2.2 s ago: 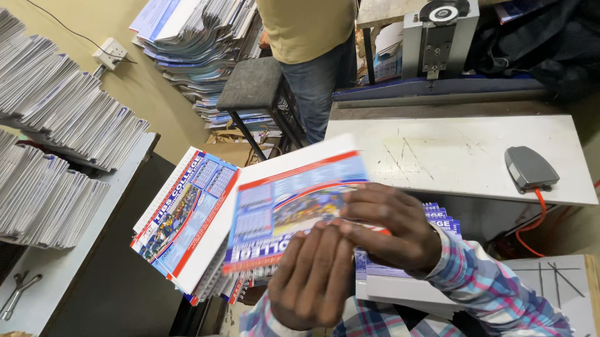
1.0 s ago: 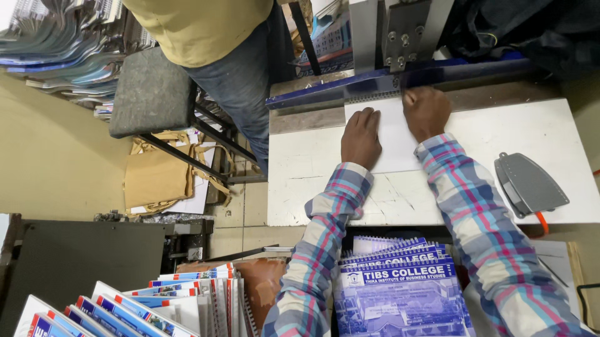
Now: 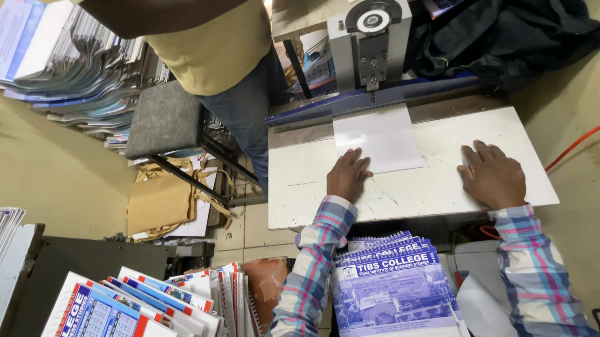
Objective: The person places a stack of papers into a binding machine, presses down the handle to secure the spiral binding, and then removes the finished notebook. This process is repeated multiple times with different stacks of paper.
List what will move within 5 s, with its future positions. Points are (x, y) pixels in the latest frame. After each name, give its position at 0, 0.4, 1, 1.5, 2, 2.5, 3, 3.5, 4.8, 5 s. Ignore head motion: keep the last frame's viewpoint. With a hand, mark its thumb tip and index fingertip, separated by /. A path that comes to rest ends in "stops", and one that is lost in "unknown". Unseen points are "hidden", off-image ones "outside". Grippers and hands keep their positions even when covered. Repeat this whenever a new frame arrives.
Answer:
spiral-bound desk calendar: (377, 139) (376, 140) (387, 139) (411, 303) (395, 301) stops
spiral-bound desk calendar: (105, 314) (105, 314) (105, 314) (105, 314) (105, 314) (115, 335) (328, 227) (382, 179) (372, 143) (376, 136)
left hand: (368, 172)/(368, 161) (369, 171)/(367, 161) (340, 91)/(323, 96) (317, 300)/(302, 273) (212, 326)/(172, 317) (192, 335)/(169, 320) outside (347, 147)/(339, 132) (385, 182)/(379, 154) (376, 166)/(373, 154)
right hand: (464, 166)/(465, 148) (450, 169)/(473, 146) (415, 198)/(413, 166) (423, 285)/(419, 263) (341, 330)/(324, 315) outside/(307, 321) (401, 238)/(387, 264) (398, 143)/(393, 139) (375, 121)/(379, 111) (400, 152)/(405, 133)

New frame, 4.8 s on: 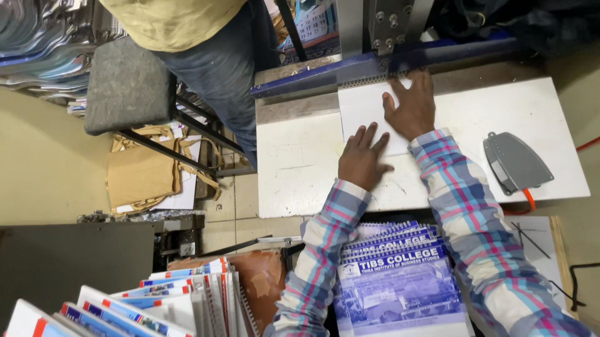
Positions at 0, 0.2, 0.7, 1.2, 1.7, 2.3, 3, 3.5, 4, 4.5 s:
spiral-bound desk calendar: (380, 119) (385, 111) (387, 107) (388, 109) (387, 107) (411, 97) (392, 298) stops
spiral-bound desk calendar: (42, 326) (42, 326) (42, 326) (42, 326) (42, 326) (42, 326) (42, 326) outside (320, 241) (384, 135)
left hand: (394, 168)/(387, 135) (385, 149)/(381, 134) (380, 148)/(380, 138) (381, 149)/(381, 140) (381, 148)/(381, 139) (317, 76)/(329, 77) outside outside outside (354, 119)/(358, 109)
right hand: (386, 94)/(390, 81) (413, 134)/(420, 110) (493, 139)/(510, 118) (502, 144)/(510, 124) (504, 146)/(517, 124) (461, 182)/(477, 164) (360, 333)/(337, 309) outside outside (400, 96)/(404, 98)

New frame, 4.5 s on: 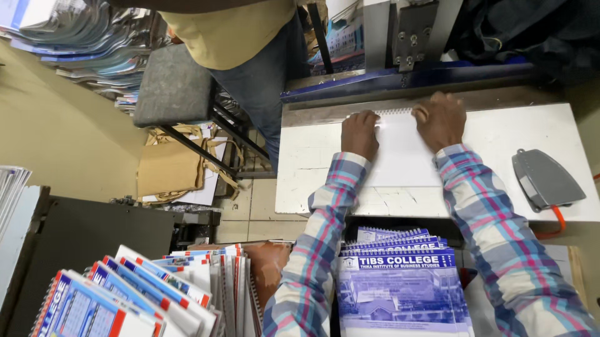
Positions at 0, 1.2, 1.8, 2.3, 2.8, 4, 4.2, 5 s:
spiral-bound desk calendar: (401, 148) (390, 123) (390, 120) (413, 117) (398, 291) (399, 284) stops
spiral-bound desk calendar: (94, 311) (94, 311) (94, 311) (94, 311) (94, 311) (165, 296) (160, 295) (229, 153)
left hand: (372, 128)/(377, 118) (374, 158)/(379, 145) (374, 157)/(379, 143) (341, 77)/(333, 87) outside (80, 297)/(76, 296) (61, 309)/(59, 312) outside
right hand: (417, 109)/(421, 112) (521, 150)/(530, 152) (521, 150)/(533, 145) (442, 190)/(455, 159) (394, 275)/(386, 250) outside outside outside

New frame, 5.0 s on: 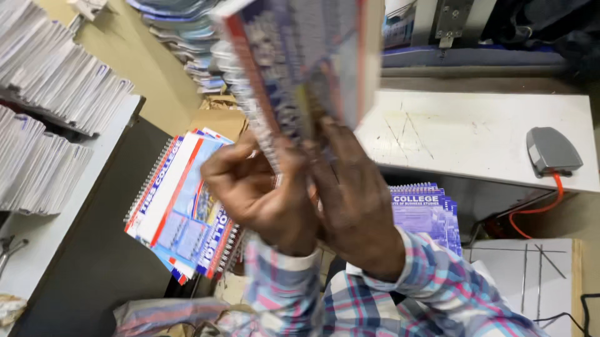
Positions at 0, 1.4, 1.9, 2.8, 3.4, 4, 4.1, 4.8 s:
spiral-bound desk calendar: (300, 75) (423, 120) (425, 118) (429, 111) (431, 102) (464, 153) (454, 161) hidden
left hand: (287, 144)/(246, 156) (411, 103)/(415, 97) (419, 111)/(417, 93) (416, 129)/(420, 117) (422, 105)/(422, 97) (398, 128)/(402, 134) (402, 138)/(399, 135) (237, 260)/(231, 241)
right hand: (307, 181)/(308, 144) (444, 82)/(449, 93) (428, 88)/(436, 78) (526, 137)/(535, 123) (489, 154)/(499, 139) (483, 171)/(487, 144) (500, 147)/(491, 140) (415, 217)/(416, 188)

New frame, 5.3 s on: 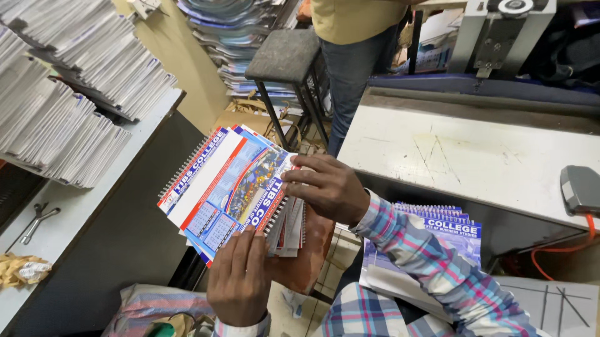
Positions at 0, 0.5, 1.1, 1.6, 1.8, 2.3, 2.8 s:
spiral-bound desk calendar: (234, 195) (449, 174) (453, 154) (459, 149) (459, 147) (459, 162) (461, 152)
left hand: (267, 240)/(260, 236) (417, 173)/(418, 179) (450, 128)/(454, 119) (453, 115)/(454, 106) (450, 114)/(450, 102) (449, 114)/(448, 111) (451, 117)/(454, 115)
right hand: (293, 193)/(286, 190) (513, 163)/(509, 166) (483, 109)/(485, 120) (468, 111)/(474, 104) (465, 110)/(474, 103) (471, 124)/(485, 114) (487, 108)/(490, 121)

